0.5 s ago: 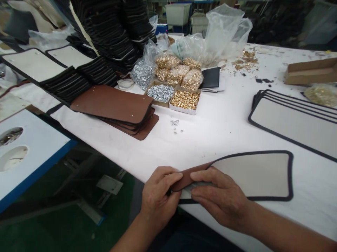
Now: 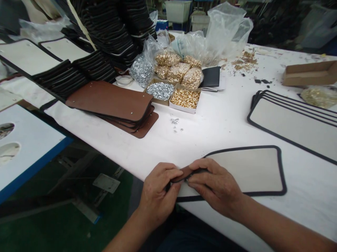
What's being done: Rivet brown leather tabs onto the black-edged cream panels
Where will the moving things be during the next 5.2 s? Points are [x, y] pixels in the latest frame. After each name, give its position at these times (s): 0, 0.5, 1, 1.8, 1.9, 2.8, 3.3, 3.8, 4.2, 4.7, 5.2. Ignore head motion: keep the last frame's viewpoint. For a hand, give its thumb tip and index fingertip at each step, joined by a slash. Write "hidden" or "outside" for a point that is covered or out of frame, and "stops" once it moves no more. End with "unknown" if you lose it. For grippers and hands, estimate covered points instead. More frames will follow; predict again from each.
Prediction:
black-edged cream panel with brown leather back: [229, 174] [223, 171] [220, 172] [219, 172] [218, 171] [224, 176] [228, 181] [224, 181] [222, 179] [223, 177] [226, 181]
small silver rivet: [185, 181] [183, 173] [183, 172] hidden hidden hidden hidden [182, 170] [182, 169] [182, 171] hidden
left hand: [178, 178]/[185, 175] [178, 173]/[185, 175] [179, 173]/[184, 174] [176, 173]/[182, 169] [176, 173]/[181, 169] [179, 171]/[184, 166] [183, 172]/[184, 171] [181, 172]/[183, 174] [180, 171]/[184, 172] [179, 174]/[187, 170] [185, 207]/[195, 208]
right hand: [194, 182]/[189, 185] [189, 175]/[185, 175] [187, 173]/[186, 172] [185, 170]/[183, 168] [185, 170]/[183, 167] [185, 170]/[184, 166] [189, 171]/[183, 172] [185, 171]/[184, 173] [186, 170]/[185, 174] [185, 169]/[186, 168] [204, 200]/[200, 196]

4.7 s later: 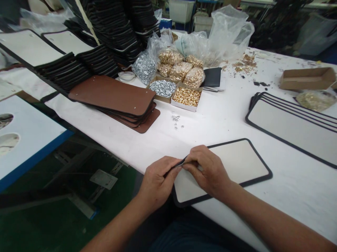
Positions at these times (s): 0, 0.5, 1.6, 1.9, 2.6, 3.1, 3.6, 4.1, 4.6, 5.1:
black-edged cream panel with brown leather back: [221, 170] [225, 171] outside outside outside outside outside outside outside outside
small silver rivet: [182, 165] hidden hidden outside outside outside outside hidden hidden hidden
left hand: [180, 167]/[188, 163] [186, 195]/[196, 194] outside outside outside outside outside outside unknown
right hand: [186, 163]/[186, 162] [204, 188]/[201, 184] unknown

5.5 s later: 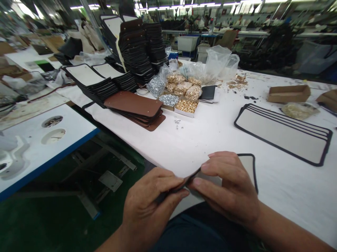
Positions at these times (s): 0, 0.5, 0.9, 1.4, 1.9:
black-edged cream panel with brown leather back: [213, 183] [211, 187] [223, 166] [186, 157] [174, 147]
small silver rivet: [191, 181] [186, 171] [193, 176] [204, 186] [187, 173]
left hand: [184, 191]/[187, 185] [178, 174]/[177, 174] [165, 167]/[180, 182] [176, 162]/[191, 170] [176, 165]/[185, 169]
right hand: [198, 178]/[195, 185] [190, 173]/[190, 177] [197, 164]/[195, 166] [213, 185]/[209, 186] [189, 175]/[190, 182]

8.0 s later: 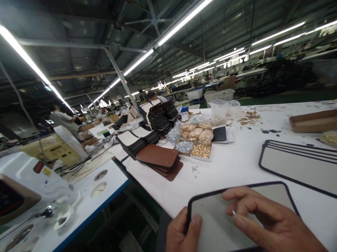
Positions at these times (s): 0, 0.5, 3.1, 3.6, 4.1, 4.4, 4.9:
black-edged cream panel with brown leather back: [237, 218] [257, 235] hidden hidden [230, 227] [197, 216] [170, 197]
small silver rivet: [234, 213] [213, 211] hidden hidden hidden [181, 181] [181, 181]
left hand: [201, 214]/[205, 213] [209, 213]/[209, 206] unknown
right hand: [232, 216]/[242, 227] [217, 212]/[221, 218] unknown

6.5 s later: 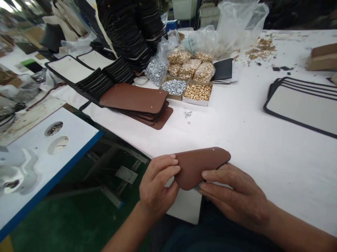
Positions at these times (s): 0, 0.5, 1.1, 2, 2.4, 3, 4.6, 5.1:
black-edged cream panel with brown leather back: [192, 178] [194, 176] [193, 187] [189, 197] [193, 196] [194, 194] [201, 202] hidden
small silver rivet: [200, 187] [201, 186] [204, 179] [192, 175] [195, 173] [196, 172] hidden hidden
left hand: [178, 172]/[182, 171] [177, 173]/[186, 172] [188, 172]/[192, 170] [189, 174]/[193, 174] [193, 173]/[197, 173] [195, 173]/[199, 171] [173, 176]/[168, 162] unknown
right hand: [207, 188]/[203, 190] [210, 186]/[206, 188] [210, 181]/[207, 182] [197, 176]/[194, 177] [199, 174]/[197, 175] [201, 173]/[197, 175] [231, 153]/[230, 154] [204, 124]/[204, 120]

